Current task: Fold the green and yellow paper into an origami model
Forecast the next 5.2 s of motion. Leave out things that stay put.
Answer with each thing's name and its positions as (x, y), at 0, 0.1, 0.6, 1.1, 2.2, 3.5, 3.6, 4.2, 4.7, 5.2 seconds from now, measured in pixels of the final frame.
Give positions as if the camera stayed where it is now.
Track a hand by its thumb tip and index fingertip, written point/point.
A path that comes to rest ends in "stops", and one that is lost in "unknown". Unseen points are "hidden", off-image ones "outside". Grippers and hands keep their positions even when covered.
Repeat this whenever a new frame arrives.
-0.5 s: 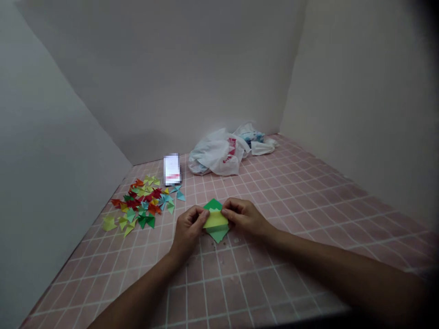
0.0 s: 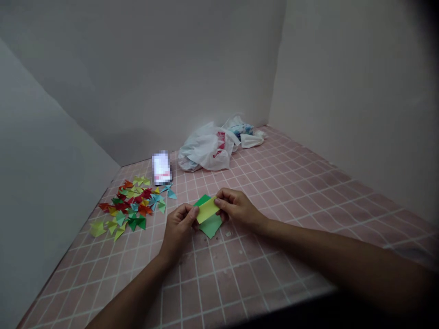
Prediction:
yellow origami paper: (207, 211) (208, 212) (207, 223) (207, 223) (203, 223) (201, 222) (202, 222) stops
left hand: (199, 207)/(196, 220) (200, 208)/(198, 218) (208, 214)/(205, 221) (207, 214)/(205, 221) (203, 216)/(199, 214) (200, 213)/(201, 211) (202, 211)/(201, 211) (205, 213)/(202, 211) (208, 214)/(205, 216) (207, 214)/(203, 216)
right hand: (212, 201)/(216, 205) (212, 201)/(216, 206) (209, 213)/(212, 212) (209, 214)/(211, 212) (214, 213)/(211, 211) (218, 216)/(212, 215) (218, 215)/(212, 215) (214, 213)/(214, 212) stops

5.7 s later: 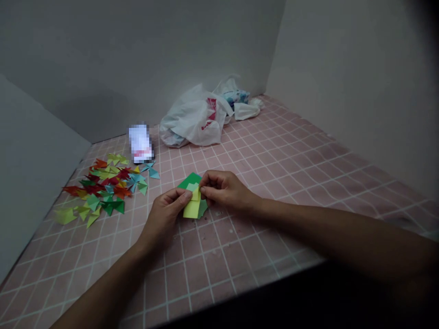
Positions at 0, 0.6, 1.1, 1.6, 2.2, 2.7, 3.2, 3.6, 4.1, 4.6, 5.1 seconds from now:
yellow origami paper: (193, 205) (193, 206) (194, 214) (194, 207) (194, 211) (193, 211) (190, 209) (190, 196) (195, 205) (193, 208) (193, 208)
left hand: (195, 193)/(193, 198) (194, 195)/(189, 200) (198, 200)/(191, 206) (194, 193)/(192, 204) (193, 197)/(190, 207) (191, 198)/(186, 210) (192, 204)/(195, 191) (194, 198)/(189, 207) (194, 199)/(189, 197) (189, 198)/(186, 196) (184, 194)/(185, 190)
right hand: (201, 193)/(202, 192) (198, 192)/(201, 191) (194, 198)/(199, 203) (195, 191)/(204, 197) (193, 196)/(200, 200) (191, 199)/(205, 207) (192, 197)/(204, 203) (194, 190)/(200, 193) (194, 197)/(196, 196) (200, 198)/(197, 198) (202, 199)/(197, 201)

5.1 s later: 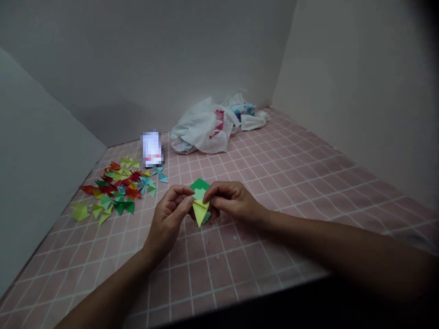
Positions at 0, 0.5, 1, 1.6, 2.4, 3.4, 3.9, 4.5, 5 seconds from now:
yellow origami paper: (200, 211) (199, 210) (202, 210) (201, 211) (203, 211) (204, 212) (206, 218) (207, 212) (204, 200)
left hand: (193, 198)/(193, 194) (195, 199)/(190, 196) (196, 203)/(192, 195) (193, 202)/(192, 196) (201, 201)/(199, 212) (204, 202)/(202, 215) (206, 205)/(204, 216) (205, 203)/(203, 213) (203, 199)/(199, 206)
right hand: (209, 203)/(205, 204) (204, 205)/(203, 196) (206, 201)/(205, 201) (209, 204)/(208, 208) (200, 199)/(211, 209) (203, 190)/(214, 210) (198, 205)/(215, 214) (202, 195)/(215, 208) (202, 204)/(215, 209)

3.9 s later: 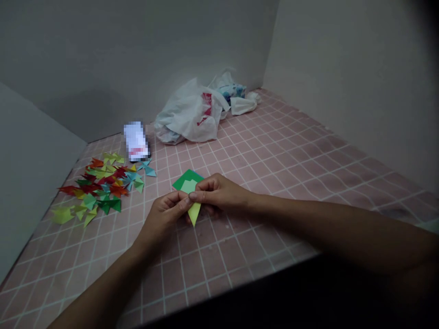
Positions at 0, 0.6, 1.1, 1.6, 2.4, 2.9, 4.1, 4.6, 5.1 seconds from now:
yellow origami paper: (194, 211) (195, 204) (191, 193) (188, 191) (187, 192) (186, 193) (186, 190) (188, 192) (188, 193)
left hand: (194, 197)/(193, 209) (192, 196)/(192, 206) (190, 191)/(187, 199) (185, 189)/(188, 195) unknown
right hand: (184, 198)/(203, 206) (188, 188)/(204, 200) (190, 196)/(204, 201) (189, 187)/(197, 199) (184, 196)/(193, 201) (184, 203)/(194, 202) (191, 198)/(195, 200) (188, 202)/(191, 205) (192, 199)/(197, 200)

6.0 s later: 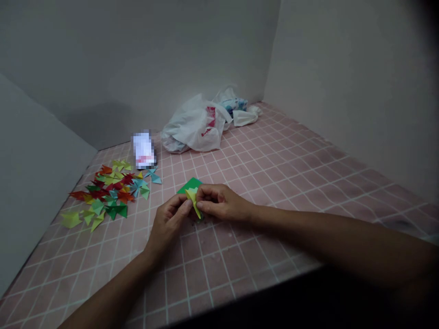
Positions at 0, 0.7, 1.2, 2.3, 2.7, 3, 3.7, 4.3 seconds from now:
left hand: (194, 201)/(199, 201) (195, 203)/(199, 201) (194, 203)/(198, 203) (196, 206)/(199, 216) (197, 209)/(198, 219) (197, 208)/(196, 220) (196, 206)/(197, 217) (198, 206)/(196, 215)

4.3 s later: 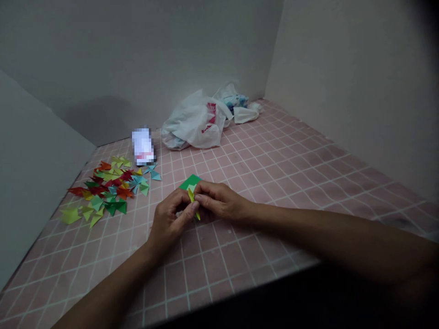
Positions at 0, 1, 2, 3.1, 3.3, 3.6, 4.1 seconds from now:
left hand: (198, 203)/(196, 212) (191, 203)/(194, 208) (194, 203)/(194, 213) (193, 205)/(195, 212) (187, 194)/(194, 200) (191, 195)/(196, 200) (193, 197)/(194, 205)
right hand: (193, 198)/(198, 204) (197, 200)/(200, 205) (203, 199)/(197, 193) (206, 195)/(201, 199) (203, 193)/(199, 199) (198, 196)/(196, 202) (199, 199)/(197, 203)

